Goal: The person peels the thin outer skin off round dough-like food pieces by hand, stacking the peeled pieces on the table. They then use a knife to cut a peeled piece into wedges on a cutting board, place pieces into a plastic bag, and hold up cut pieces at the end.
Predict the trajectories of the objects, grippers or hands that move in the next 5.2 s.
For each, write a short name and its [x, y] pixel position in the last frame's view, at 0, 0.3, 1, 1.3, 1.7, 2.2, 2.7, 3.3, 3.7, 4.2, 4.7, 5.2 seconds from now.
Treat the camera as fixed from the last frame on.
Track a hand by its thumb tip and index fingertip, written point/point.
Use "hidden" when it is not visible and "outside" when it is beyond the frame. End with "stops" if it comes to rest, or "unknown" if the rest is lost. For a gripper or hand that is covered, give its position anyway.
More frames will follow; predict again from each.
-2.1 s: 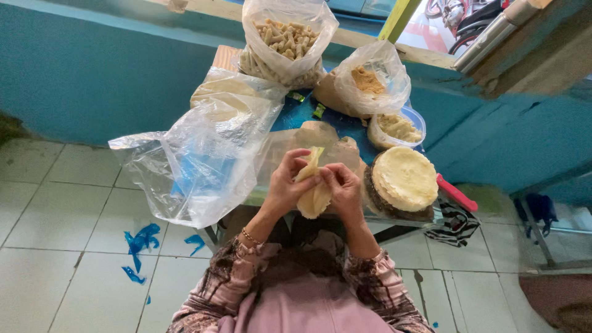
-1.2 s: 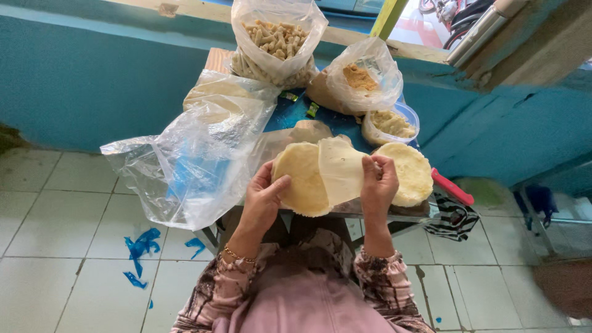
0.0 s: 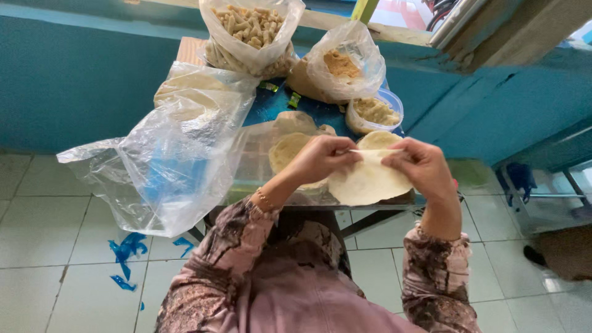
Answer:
thin bunch of round dough wrappers: [293, 157] [293, 157] [293, 157] [293, 157] [293, 157] [300, 156] [303, 151] [304, 156] [303, 155] [303, 157] [307, 157] [295, 155]
single pale round dough wrapper: [369, 178] [419, 115] [384, 160] stops
left hand: [359, 154]/[358, 155] [398, 121]/[400, 117] [367, 177]/[375, 173] [365, 186]/[371, 175] [348, 187]/[358, 173] [271, 178]/[270, 165] [297, 157]/[297, 158] [295, 163]/[294, 161] [295, 165]/[292, 163] [295, 167]/[293, 166] [297, 164]/[291, 160] [281, 151]/[282, 151]
right hand: [388, 156]/[389, 150] [436, 119]/[439, 113] [411, 183]/[405, 171] [421, 178]/[411, 161] [421, 158]/[416, 150] [295, 177]/[298, 173] [303, 160]/[302, 159] [312, 160]/[309, 160] [304, 164]/[303, 163] [310, 161]/[307, 159] [308, 164]/[306, 162] [301, 176]/[303, 167]

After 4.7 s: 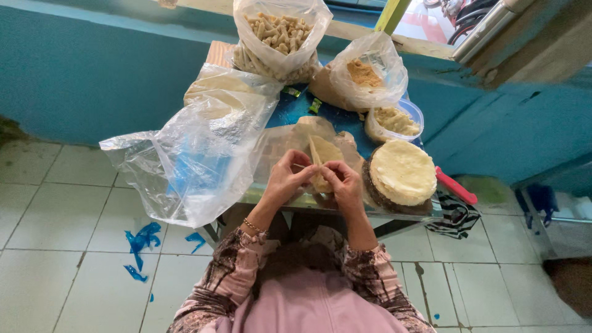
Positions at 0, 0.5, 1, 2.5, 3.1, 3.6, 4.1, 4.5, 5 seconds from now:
thin bunch of round dough wrappers: [324, 162] [313, 159] [313, 160] [317, 163] [316, 167] [317, 166] [319, 175] [315, 179] [321, 189]
left hand: [313, 168]/[307, 164] [298, 155]/[299, 154] [310, 168]/[306, 168] [324, 180]/[318, 171] [318, 175]/[317, 171] [314, 172]/[312, 169] [313, 187]/[310, 185] [312, 180]/[309, 176] [313, 193]/[313, 187]
right hand: [323, 169]/[322, 167] [316, 181]/[319, 172] [319, 174]/[319, 171] [335, 165]/[335, 163] [326, 178]/[329, 172] [328, 173]/[326, 171] [329, 182]/[328, 182] stops

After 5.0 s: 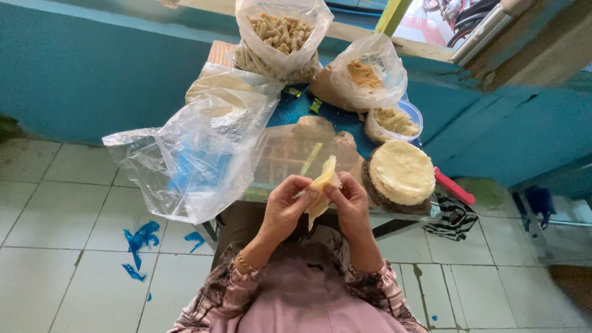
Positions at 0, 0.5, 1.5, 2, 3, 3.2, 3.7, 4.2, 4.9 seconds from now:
thin bunch of round dough wrappers: [321, 189] [310, 197] [316, 205] [318, 204] [310, 163] stops
single pale round dough wrapper: hidden [326, 196] [343, 204] [354, 197] [373, 205] [360, 217] [407, 184] [397, 171] [399, 171]
left hand: [312, 193]/[312, 187] [302, 185]/[305, 179] [306, 192]/[307, 190] [296, 193]/[299, 190] [335, 174]/[327, 151] [356, 201]/[358, 203] [391, 169]/[388, 165] [382, 155]/[383, 140] [382, 175]/[385, 175]
right hand: [328, 186]/[330, 185] [331, 191]/[337, 178] [348, 186]/[352, 185] [349, 186]/[355, 186] [386, 195]/[379, 180] [388, 200]/[381, 190] [436, 174]/[436, 173] [418, 157]/[423, 156] [424, 184]/[422, 178]

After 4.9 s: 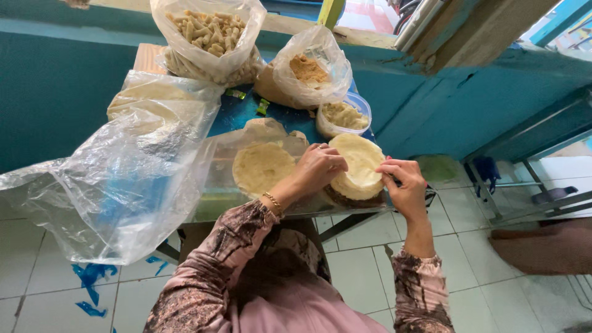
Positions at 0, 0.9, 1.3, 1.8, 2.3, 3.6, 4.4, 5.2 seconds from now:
thin bunch of round dough wrappers: [264, 169] [269, 172] [268, 166] [270, 164] [275, 163] [271, 175] [273, 183] [251, 183]
single pale round dough wrapper: hidden hidden hidden hidden hidden [282, 170] [299, 170] [339, 170]
left hand: [341, 168]/[344, 168] [259, 171]/[258, 167] [244, 189]/[242, 179] [244, 185]/[242, 177] [265, 165]/[260, 165] [259, 175]/[258, 170] [256, 178]/[260, 176] [233, 165]/[222, 147]
right hand: [382, 173]/[379, 168] [352, 189]/[352, 182] [263, 185]/[265, 181] [259, 175]/[261, 172] [271, 162]/[269, 163] [287, 158]/[289, 157] [289, 162]/[294, 161] [339, 154]/[343, 154]

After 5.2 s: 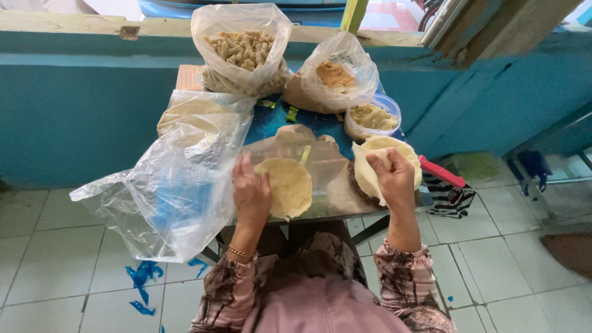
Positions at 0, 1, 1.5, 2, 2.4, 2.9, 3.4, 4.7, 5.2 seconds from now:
thin bunch of round dough wrappers: [283, 188] [274, 186] [274, 186] [274, 186] [280, 187] [284, 184] [284, 184] [290, 199] [294, 202]
single pale round dough wrapper: [369, 171] [386, 169] stops
left hand: [266, 171]/[255, 154] [374, 152]/[378, 153] [367, 176]/[374, 176] [363, 183]/[377, 177] [297, 186]/[299, 174] [259, 216]/[264, 210] [280, 227]/[287, 223] [283, 218]/[286, 220] [278, 216]/[281, 214]
right hand: [369, 155]/[372, 156] [411, 152]/[408, 153] [404, 186]/[401, 178] [407, 197]/[400, 183] [403, 191]/[403, 184] [286, 213]/[284, 205] [299, 208]/[300, 204] [288, 214]/[287, 211] [293, 219]/[291, 215]

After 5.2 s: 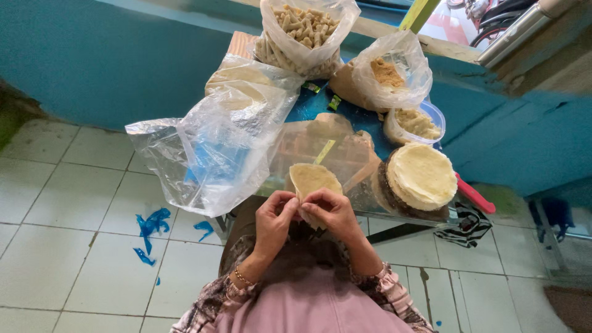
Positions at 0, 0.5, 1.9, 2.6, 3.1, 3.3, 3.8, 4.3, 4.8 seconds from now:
thin bunch of round dough wrappers: [314, 190] [317, 189] [319, 196] [277, 191] [282, 196] [283, 196] [287, 201] [328, 224] [342, 216]
single pale round dough wrapper: hidden hidden [354, 194] [456, 188] [416, 170] [417, 171] stops
left hand: [295, 199]/[298, 198] [305, 206]/[306, 202] [301, 183]/[299, 184] [277, 170]/[275, 173] [282, 176]/[281, 178] [283, 179]/[283, 180] [289, 183]/[289, 184] [327, 189]/[329, 192] [316, 209]/[317, 206]
right hand: [309, 205]/[308, 201] [313, 204]/[317, 197] [374, 180]/[374, 184] [497, 162]/[490, 166] [400, 177]/[406, 175] [409, 183]/[412, 176] [401, 192]/[401, 183] [351, 204]/[337, 194] [365, 197]/[353, 188]

